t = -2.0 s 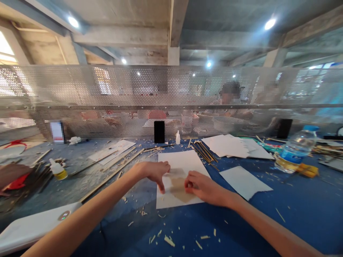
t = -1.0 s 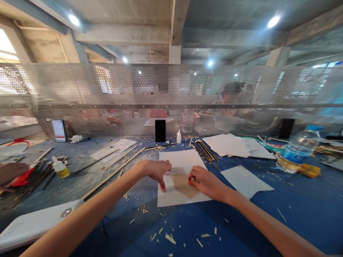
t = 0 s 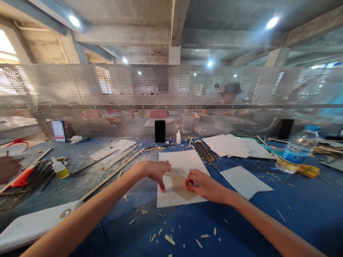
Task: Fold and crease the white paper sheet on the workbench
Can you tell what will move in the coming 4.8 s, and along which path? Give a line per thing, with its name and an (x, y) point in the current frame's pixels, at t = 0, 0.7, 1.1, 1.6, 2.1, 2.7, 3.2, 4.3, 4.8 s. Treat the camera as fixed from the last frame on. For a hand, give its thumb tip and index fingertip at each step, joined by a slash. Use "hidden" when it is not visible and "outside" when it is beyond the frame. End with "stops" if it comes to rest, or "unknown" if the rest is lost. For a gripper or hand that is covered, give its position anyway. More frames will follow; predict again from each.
small bamboo piece: (189, 184) (188, 185) (189, 187) (187, 186) (188, 186) (189, 183) (190, 183) (185, 191) (187, 185)

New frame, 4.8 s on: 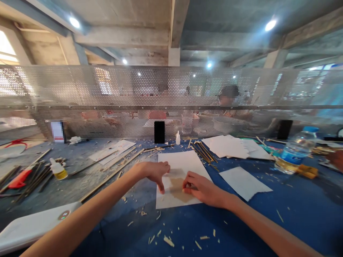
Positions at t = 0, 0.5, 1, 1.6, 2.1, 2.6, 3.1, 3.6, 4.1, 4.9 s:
right hand: (185, 192)/(184, 192) (184, 192)/(184, 193) (186, 187)/(185, 189) (186, 188)/(185, 189) (186, 187)/(186, 189) (186, 188)/(186, 189) (188, 185)/(187, 187) (186, 188)/(185, 190) (184, 195)/(184, 195) (186, 189)/(185, 189)

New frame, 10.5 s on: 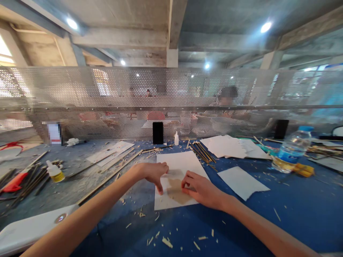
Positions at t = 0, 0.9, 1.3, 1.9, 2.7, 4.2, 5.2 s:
small bamboo piece: (185, 186) (188, 180) (188, 181) (188, 180) (187, 182) (187, 182) (190, 181)
right hand: (184, 189)/(183, 190) (186, 185)/(185, 187) (186, 185)/(186, 187) (187, 184)/(186, 186) (185, 186)/(185, 188) (186, 184)/(186, 186) (186, 182)/(183, 182)

